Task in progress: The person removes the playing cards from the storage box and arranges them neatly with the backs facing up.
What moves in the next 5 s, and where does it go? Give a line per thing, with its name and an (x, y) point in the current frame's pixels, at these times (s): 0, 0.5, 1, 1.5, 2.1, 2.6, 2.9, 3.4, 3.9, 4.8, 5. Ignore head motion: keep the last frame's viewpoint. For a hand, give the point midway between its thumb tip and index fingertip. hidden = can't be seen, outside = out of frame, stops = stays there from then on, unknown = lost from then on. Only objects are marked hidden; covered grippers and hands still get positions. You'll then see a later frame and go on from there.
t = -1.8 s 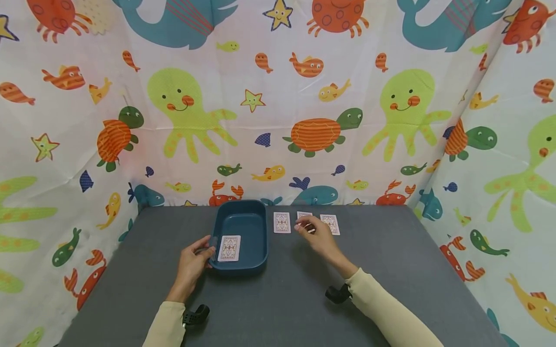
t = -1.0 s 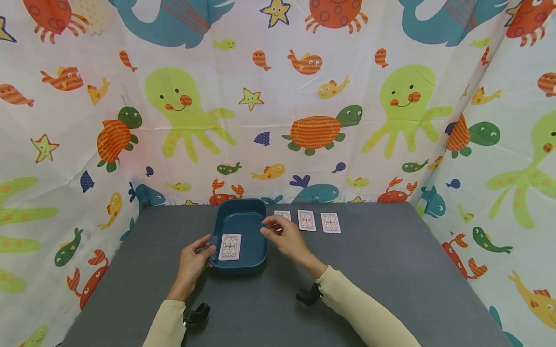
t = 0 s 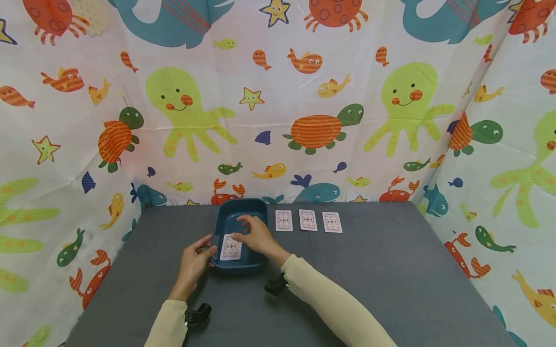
playing card with patterned back: (231, 248) (231, 248) (231, 248) (231, 247) (231, 242) (230, 236) (231, 231) (239, 230) (259, 233) (306, 234) (315, 233)
right hand: (237, 227) (237, 231) (238, 236) (238, 240) (239, 231) (239, 223) (241, 219) (249, 217) (268, 219) (314, 220) (323, 220)

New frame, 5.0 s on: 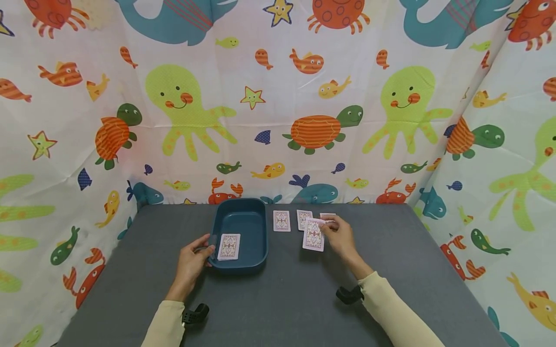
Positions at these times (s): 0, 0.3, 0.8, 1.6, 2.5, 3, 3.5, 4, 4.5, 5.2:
playing card with patterned back: (314, 234) (328, 233) (346, 229) (354, 225) stops
right hand: (322, 221) (335, 219) (351, 215) (358, 214) (359, 212) (354, 210) (337, 217) (316, 222) (292, 226) (264, 230)

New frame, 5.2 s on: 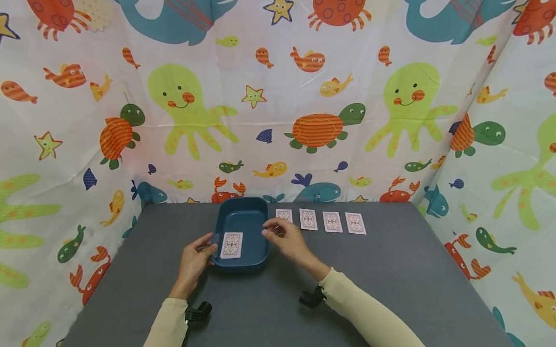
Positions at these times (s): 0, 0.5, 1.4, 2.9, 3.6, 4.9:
playing card with patterned back: (232, 245) (232, 245) (232, 245) (231, 242) (230, 239) (254, 226)
right hand: (266, 229) (250, 229) (236, 233) (240, 234) (238, 226) (264, 213)

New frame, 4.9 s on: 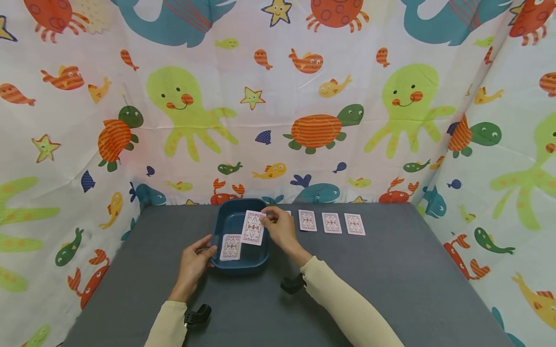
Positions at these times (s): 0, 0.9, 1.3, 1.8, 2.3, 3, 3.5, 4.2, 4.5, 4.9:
playing card with patterned back: (253, 227) (288, 240) (288, 244) stops
right hand: (264, 214) (295, 226) (296, 230) (292, 232) (291, 233) (292, 231) (288, 224) (262, 221) (249, 224) (241, 227)

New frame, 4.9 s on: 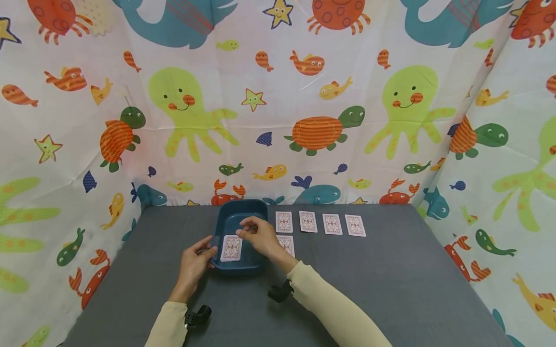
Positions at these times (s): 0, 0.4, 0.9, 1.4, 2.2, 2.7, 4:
right hand: (242, 227) (237, 228) (236, 232) (238, 236) (241, 241) (240, 246) (238, 239)

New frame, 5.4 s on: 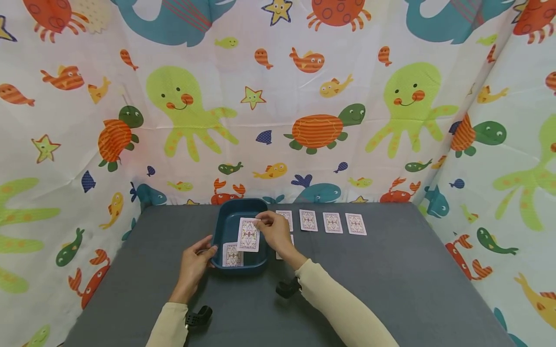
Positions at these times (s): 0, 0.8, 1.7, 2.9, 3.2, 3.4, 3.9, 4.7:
playing card with patterned back: (248, 234) (283, 242) (309, 247) stops
right hand: (258, 219) (289, 226) (315, 231) (317, 232) (315, 230) (312, 230) (299, 225) (276, 222)

